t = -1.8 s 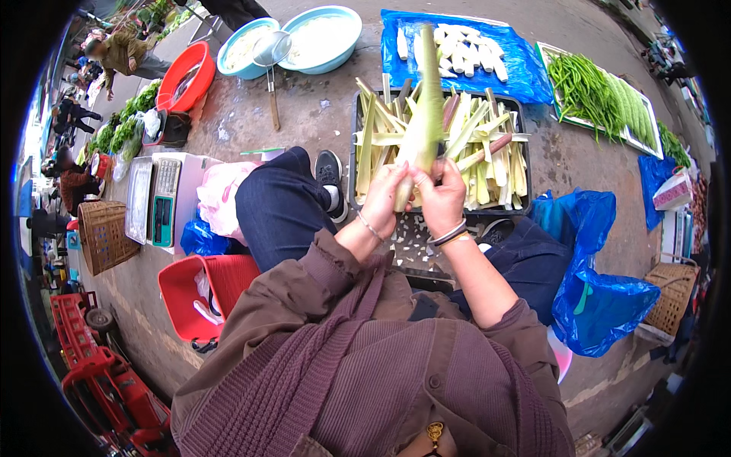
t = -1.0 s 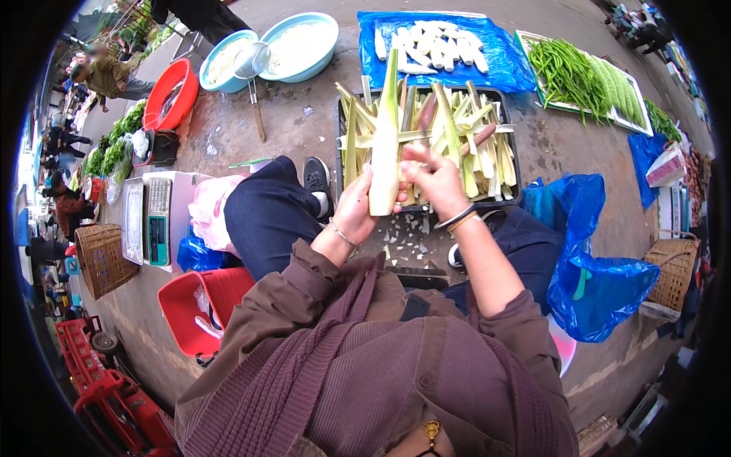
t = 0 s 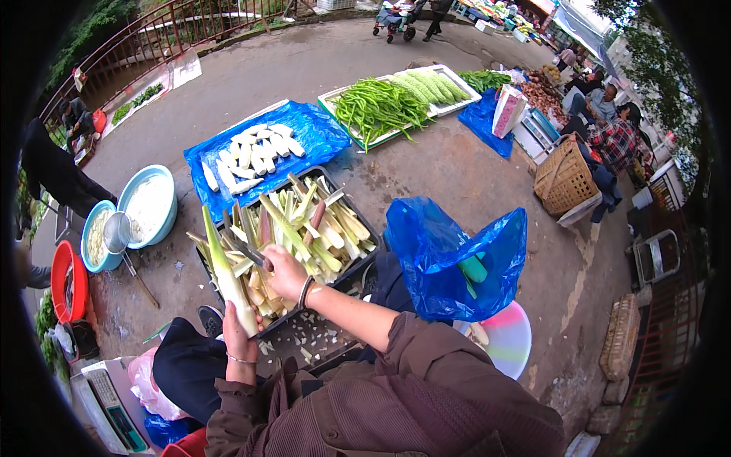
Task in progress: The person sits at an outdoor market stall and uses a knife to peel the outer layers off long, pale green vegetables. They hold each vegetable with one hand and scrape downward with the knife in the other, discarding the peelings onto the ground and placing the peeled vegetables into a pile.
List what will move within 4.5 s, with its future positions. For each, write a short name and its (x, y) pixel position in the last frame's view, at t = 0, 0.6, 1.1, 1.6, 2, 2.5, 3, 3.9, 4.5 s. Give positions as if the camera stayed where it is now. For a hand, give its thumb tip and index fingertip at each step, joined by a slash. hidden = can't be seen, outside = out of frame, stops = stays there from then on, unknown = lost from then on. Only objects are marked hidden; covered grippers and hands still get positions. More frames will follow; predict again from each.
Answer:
pale green bamboo shoot: (226, 276) (243, 268) (241, 270) (237, 270) (245, 275) (250, 272) (251, 278) (249, 275) (252, 270)
small dark-bladed knife: (251, 255) (257, 264) (261, 271) (252, 281) (246, 290) (285, 277) (270, 304) (273, 274) (258, 277)
left hand: (229, 304)/(246, 303) (240, 295)/(260, 297) (237, 297)/(257, 298) (235, 296)/(256, 291) (240, 302)/(260, 302) (243, 297)/(268, 296) (247, 305)/(267, 306) (247, 300)/(267, 300) (248, 296)/(271, 294)
right hand: (264, 272)/(262, 262) (248, 284)/(251, 290) (252, 290)/(252, 290) (251, 293)/(256, 288) (259, 300)/(262, 299) (271, 293)/(268, 284) (265, 304)/(270, 297) (280, 288)/(280, 291) (269, 288)/(275, 286)

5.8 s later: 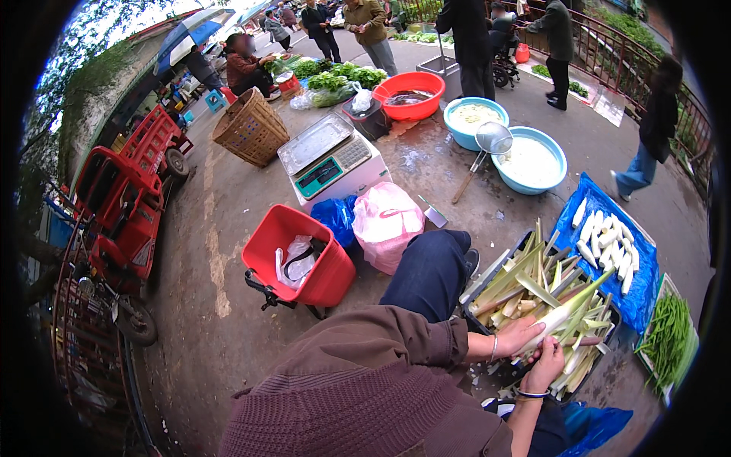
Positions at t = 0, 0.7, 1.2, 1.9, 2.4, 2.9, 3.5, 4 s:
pale green bamboo shoot: (560, 314) (558, 291) (559, 295) (562, 299) (567, 302) (570, 307) (573, 303) (559, 296)
small dark-bladed knife: hidden (583, 332) (555, 336) (561, 338) (561, 317) (562, 321) (549, 338) (587, 325)
left hand: (543, 324)/(539, 335) (534, 293)/(545, 315) (539, 309)/(542, 312) (538, 305)/(544, 325) (538, 305)/(550, 331) (541, 306)/(549, 338) (546, 308)/(550, 322) (540, 298)/(552, 317)
right hand: (551, 337)/(545, 340) (560, 336)/(567, 332) (545, 320)/(544, 320) (552, 327)/(548, 328) (558, 333)/(555, 336) (556, 334)/(550, 341) (548, 351)/(539, 348) (569, 340)/(588, 333)

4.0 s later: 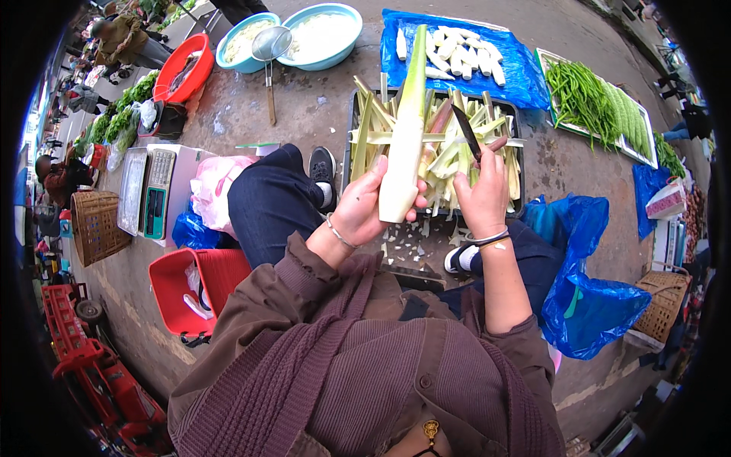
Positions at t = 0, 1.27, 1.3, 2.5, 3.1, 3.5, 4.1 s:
pale green bamboo shoot: (405, 135) (411, 141) (410, 142) (397, 128) (403, 119) (407, 126) (401, 135)
small dark-bladed knife: (469, 139) (421, 149) (418, 151) (470, 154) (403, 156) (397, 171) (465, 154)
left hand: (382, 153)/(417, 160) (388, 156)/(416, 167) (389, 156)/(417, 165) (370, 144)/(401, 150) (383, 147)/(399, 138) (394, 150)/(411, 143) (378, 149)/(409, 158)
right hand: (461, 166)/(478, 146) (419, 176)/(426, 177) (419, 175)/(429, 175) (442, 169)/(449, 152) (403, 178)/(419, 178) (402, 183)/(420, 191) (439, 165)/(447, 162)

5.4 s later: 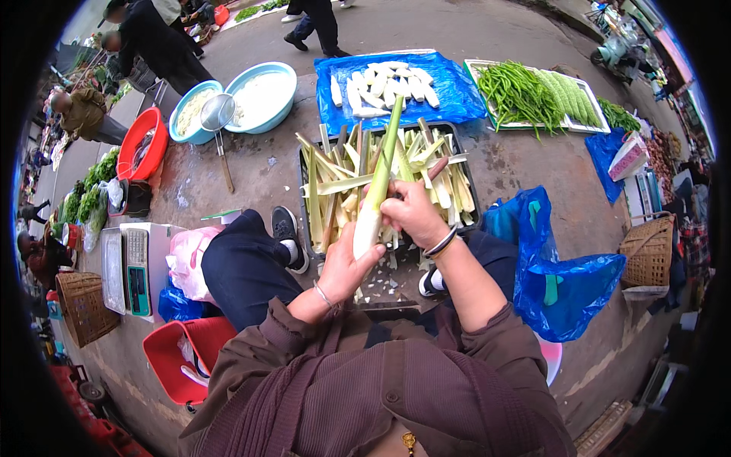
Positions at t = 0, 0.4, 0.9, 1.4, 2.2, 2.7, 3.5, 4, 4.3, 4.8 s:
pale green bamboo shoot: (377, 189) (376, 209) (378, 201) (368, 199) (368, 210) (352, 246) (338, 221) (344, 230) (345, 230) (333, 220)
small dark-bladed knife: hidden hidden hidden (374, 185) (420, 166) (452, 154) (417, 161) (380, 212) (395, 194) (401, 172)
left hand: (382, 249)/(365, 230) (383, 255)/(379, 243) (386, 244)/(380, 222) (374, 246)/(358, 229) (367, 245)/(378, 235) (334, 256)/(377, 250) (325, 201)/(358, 209) (327, 211)/(362, 219) (329, 214)/(368, 220) (314, 204)/(350, 202)
right hand: (382, 206)/(367, 195) (383, 210)/(370, 200) (368, 200)/(375, 192) (370, 208)/(371, 210) (380, 205)/(376, 196) (413, 167)/(410, 162) (398, 178)/(408, 161) (360, 181)/(357, 185) (368, 186)/(369, 192) (372, 194)/(381, 180)

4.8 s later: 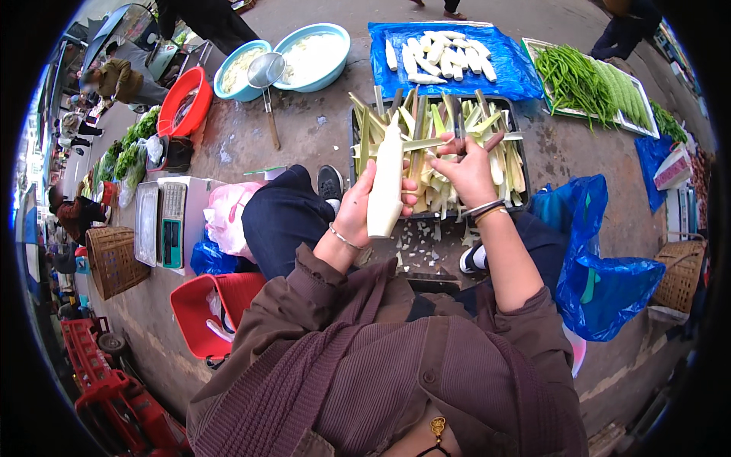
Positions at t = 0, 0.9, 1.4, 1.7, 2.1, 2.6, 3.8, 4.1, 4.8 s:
pale green bamboo shoot: (387, 181) (391, 187) (401, 179) (362, 160) (355, 144) (353, 138) (401, 202) (401, 194) (403, 193)
small dark-bladed knife: (461, 139) (413, 128) (452, 179) (455, 197) (458, 212) (458, 211) (452, 180) (455, 174) (437, 147)
left hand: (369, 161)/(407, 164) (377, 163)/(409, 167) (396, 163)/(405, 165) (344, 143)/(369, 136) (327, 138)/(353, 131) (331, 141)/(352, 130) (397, 180)/(415, 166) (414, 183)/(407, 156) (420, 190)/(393, 151)
right hand: (429, 158)/(440, 145) (422, 149)/(423, 154) (439, 161)/(443, 167) (455, 178)/(460, 170) (444, 181)/(446, 186) (441, 185)/(445, 164) (410, 142)/(415, 149) (422, 146)/(426, 148) (421, 160)/(422, 164)

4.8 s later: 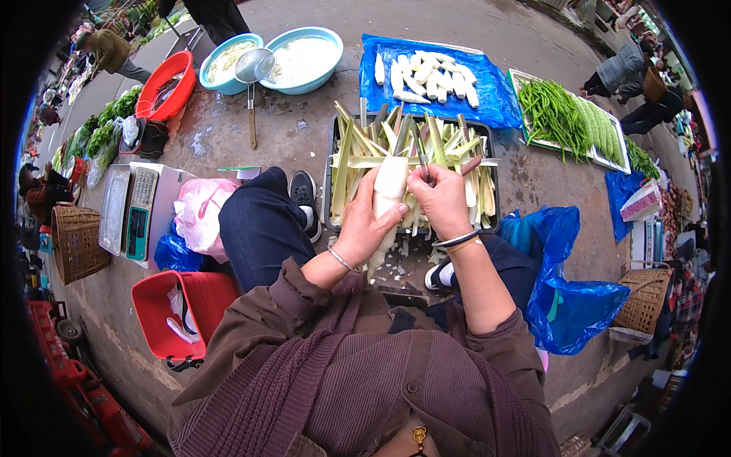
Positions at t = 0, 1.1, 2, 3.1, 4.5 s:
small dark-bladed knife: (425, 167) (438, 205) hidden (415, 168) (413, 175)
left hand: (405, 207)/(382, 166) (398, 203)/(394, 181) (391, 215)/(378, 177) (386, 207)/(383, 181) (398, 223)/(390, 187)
right hand: (408, 178)/(408, 182) (423, 169)/(423, 169) (399, 185)/(402, 180) (395, 186)/(401, 183) (405, 193)/(408, 194)

